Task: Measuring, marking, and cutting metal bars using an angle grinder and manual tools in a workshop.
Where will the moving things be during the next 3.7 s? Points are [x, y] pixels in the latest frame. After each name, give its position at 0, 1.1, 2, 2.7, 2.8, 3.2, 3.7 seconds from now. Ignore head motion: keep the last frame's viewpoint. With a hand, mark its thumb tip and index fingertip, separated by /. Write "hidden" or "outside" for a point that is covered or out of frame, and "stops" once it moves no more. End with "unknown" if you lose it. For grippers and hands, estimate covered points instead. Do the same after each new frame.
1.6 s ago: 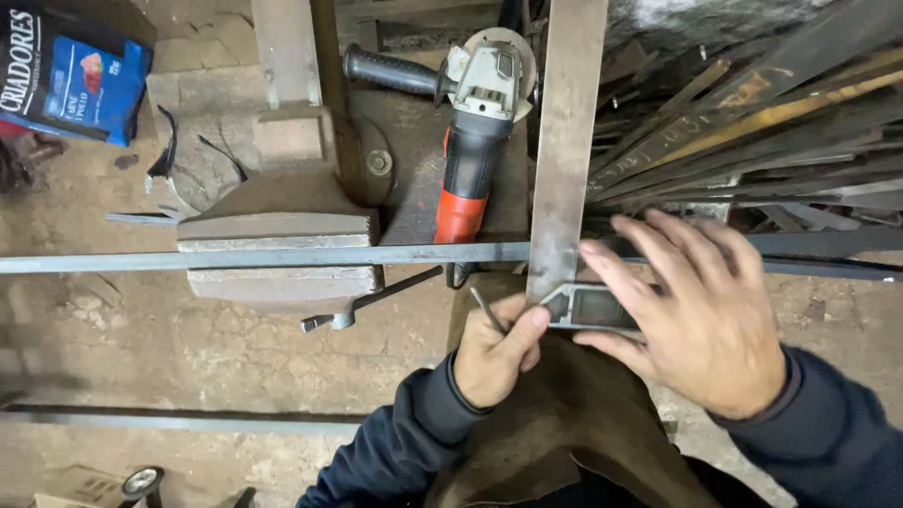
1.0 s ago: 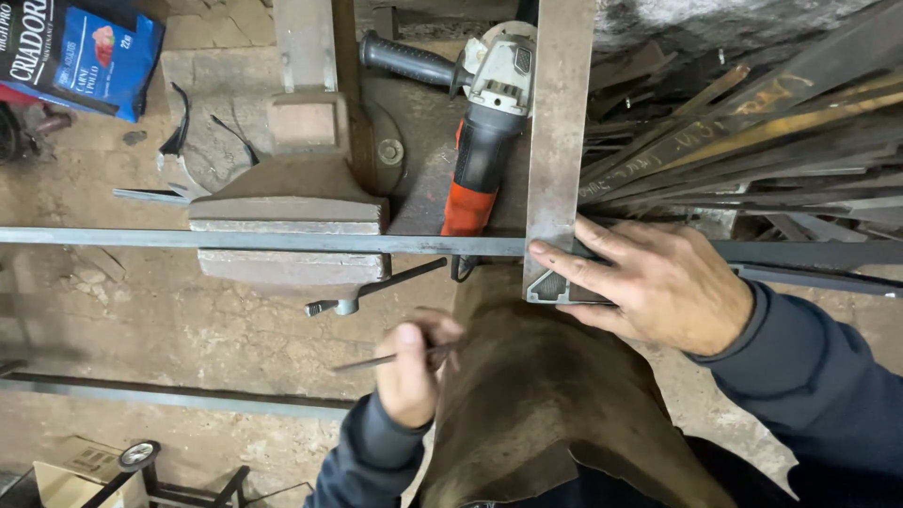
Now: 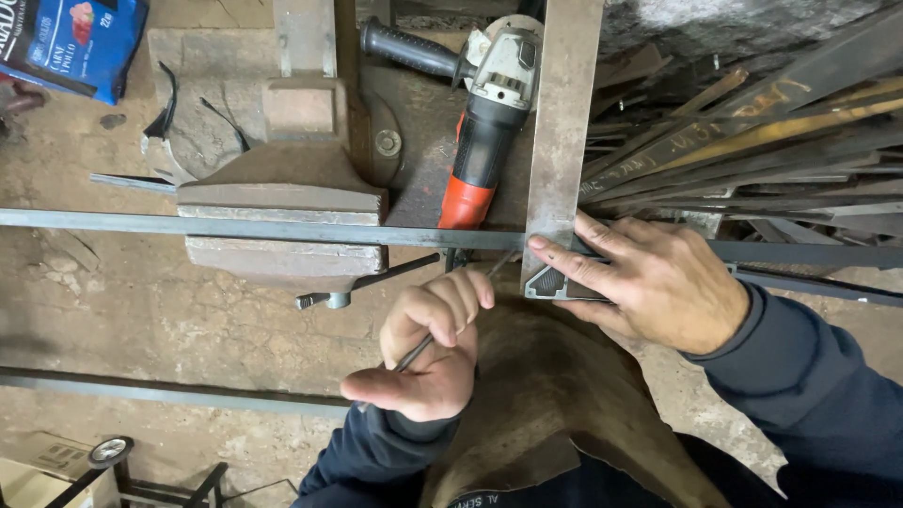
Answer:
steel try square: [556, 176] [544, 173] [139, 419] [149, 310] [146, 303] [149, 220] [176, 176]
thin metal scriber: [444, 319] hidden [236, 464] [179, 371] [170, 363] [167, 289] hidden
clear safety glasses: [179, 134] [179, 134] [179, 134] [179, 134] [221, 164] [146, 376] [183, 382]
left hand: [333, 396]/[444, 341] [440, 341]/[471, 362] [210, 442]/[222, 437] [167, 344]/[183, 342] [161, 337]/[177, 335] [144, 248]/[163, 249] [166, 179]/[153, 148]
right hand: [569, 318]/[532, 248] [567, 308]/[520, 238] [438, 451]/[461, 442] [213, 235]/[190, 208] [237, 221]/[239, 215] [180, 390]/[180, 382] [221, 414]/[217, 403]

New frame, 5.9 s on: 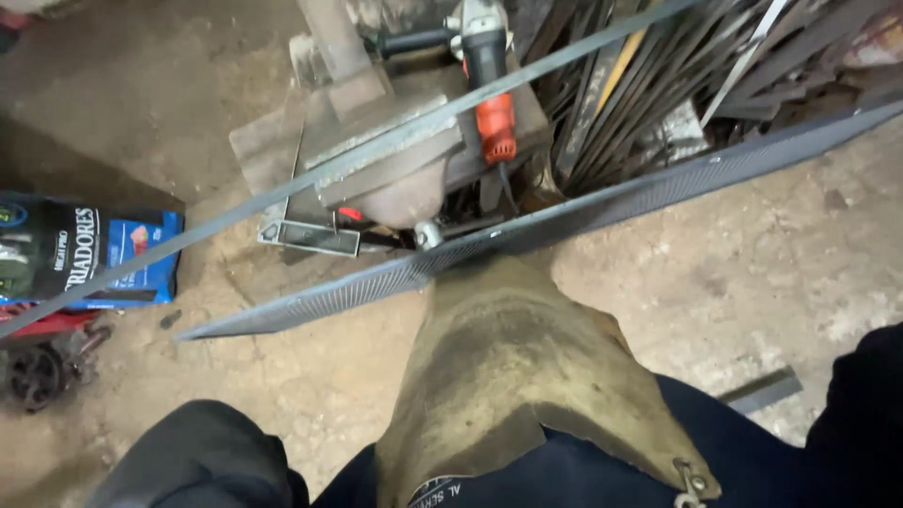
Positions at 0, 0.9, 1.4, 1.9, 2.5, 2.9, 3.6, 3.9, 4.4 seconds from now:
orange and black angle grinder: [487, 71] [487, 71] [546, 93] [593, 167] [639, 243] [675, 229] [665, 221] [665, 201] [670, 183]
left hand: outside [409, 394]/[428, 329] [573, 153]/[520, 128] [599, 207]/[567, 185] [625, 317]/[608, 294] [653, 307]/[625, 285] [690, 253]/[647, 243] [692, 239]/[648, 233] [700, 223]/[639, 217]

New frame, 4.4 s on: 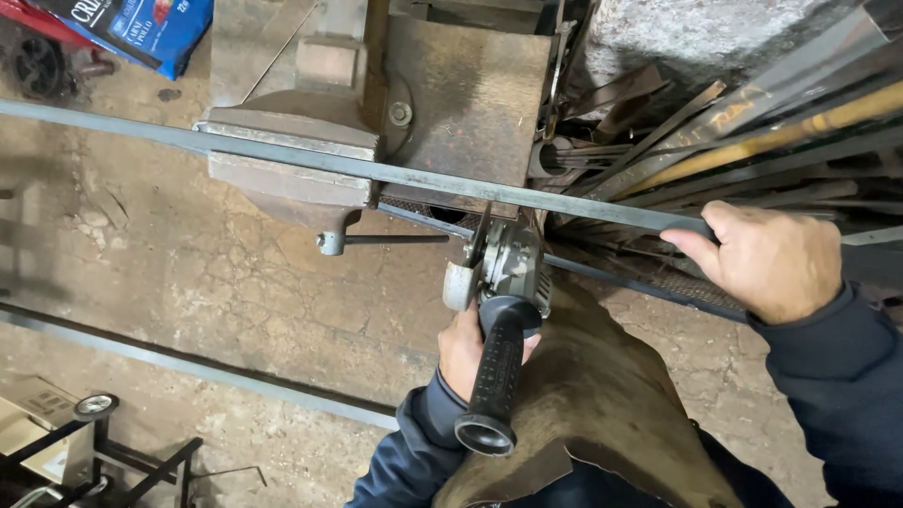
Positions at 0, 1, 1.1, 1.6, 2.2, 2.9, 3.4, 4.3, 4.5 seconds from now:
orange and black angle grinder: [504, 289] [493, 289] [499, 284] [510, 279] [515, 284] [519, 279] [522, 276] [528, 274] [528, 274]
left hand: [532, 336]/[490, 291] [518, 330]/[498, 300] [519, 332]/[501, 305] [535, 326]/[499, 286] [541, 331]/[497, 279] [542, 329]/[496, 276] [550, 322]/[518, 284] [554, 316]/[517, 274] [555, 315]/[520, 277]
right hand: [669, 242]/[725, 239] [650, 235]/[711, 240] [657, 237]/[719, 241] [671, 237]/[727, 238] stops

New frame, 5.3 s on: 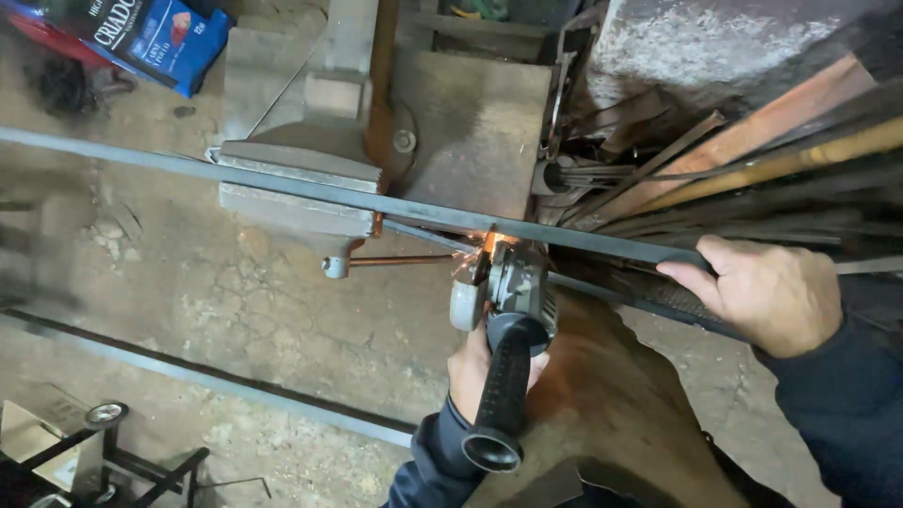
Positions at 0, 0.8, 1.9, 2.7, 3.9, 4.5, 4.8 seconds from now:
orange and black angle grinder: [515, 310] [518, 308] [518, 308] [514, 297] [501, 437] [453, 446] [409, 471]
short flat steel bar: hidden hidden hidden [689, 260] [698, 299] [670, 320] [626, 334]
left hand: [538, 354]/[498, 305] [546, 352]/[519, 316] [543, 359]/[503, 313] [547, 347]/[507, 299] [506, 481]/[495, 427] [439, 499]/[434, 452] outside/[396, 480]
right hand: [663, 272]/[714, 269] [667, 276]/[719, 270] [666, 279]/[706, 265] [671, 272]/[717, 265] [706, 342]/[779, 345] [653, 380]/[720, 383] [615, 398]/[671, 400]

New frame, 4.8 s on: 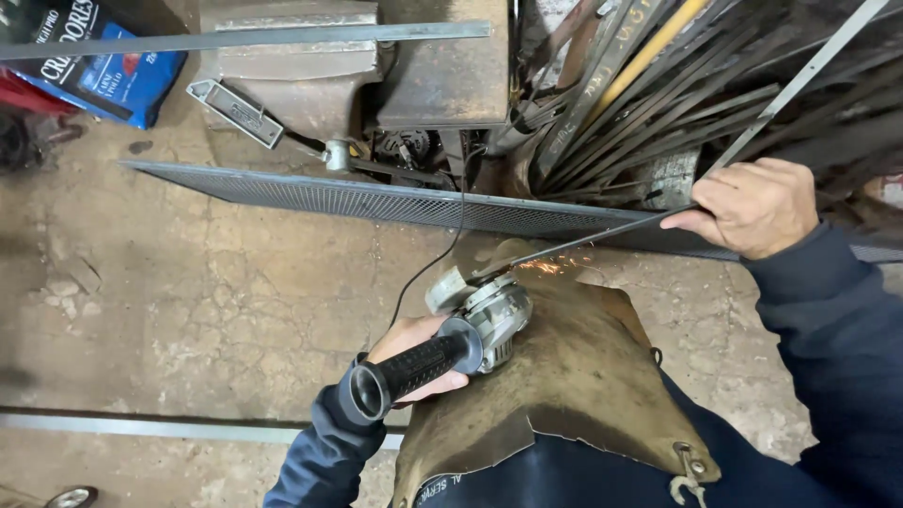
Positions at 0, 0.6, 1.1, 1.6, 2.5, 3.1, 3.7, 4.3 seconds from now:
orange and black angle grinder: [474, 332] [437, 357] [388, 377] [380, 359] [612, 141] [580, 128] [582, 147] [607, 161]
short flat steel bar: [642, 223] [661, 219] [518, 123] [461, 80] stops
left hand: [469, 384]/[460, 348] [432, 415]/[435, 380] [394, 422]/[391, 392] [394, 396]/[383, 363] [660, 207]/[655, 149] [660, 132]/[659, 118] [657, 161]/[658, 132] [482, 167]/[472, 176]
right hand: [662, 226]/[718, 206] [647, 236]/[700, 230] [484, 126]/[492, 130] [461, 223]/[462, 198] [585, 202]/[583, 173] [570, 174]/[561, 159] [566, 178]/[576, 164] [604, 200]/[587, 174]

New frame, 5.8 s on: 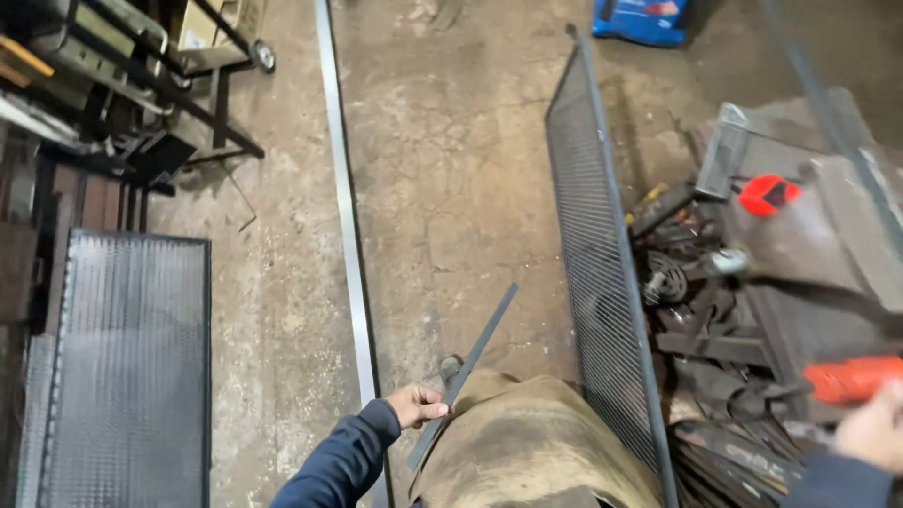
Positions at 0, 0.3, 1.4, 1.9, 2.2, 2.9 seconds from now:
short flat steel bar: [463, 375] [426, 363] outside outside outside outside
left hand: [448, 409]/[451, 414] [428, 393]/[435, 399] outside outside outside outside
right hand: [889, 386]/[864, 388] [654, 348]/[671, 358] [346, 406]/[350, 393] [341, 410]/[339, 397] [286, 447]/[278, 441] outside

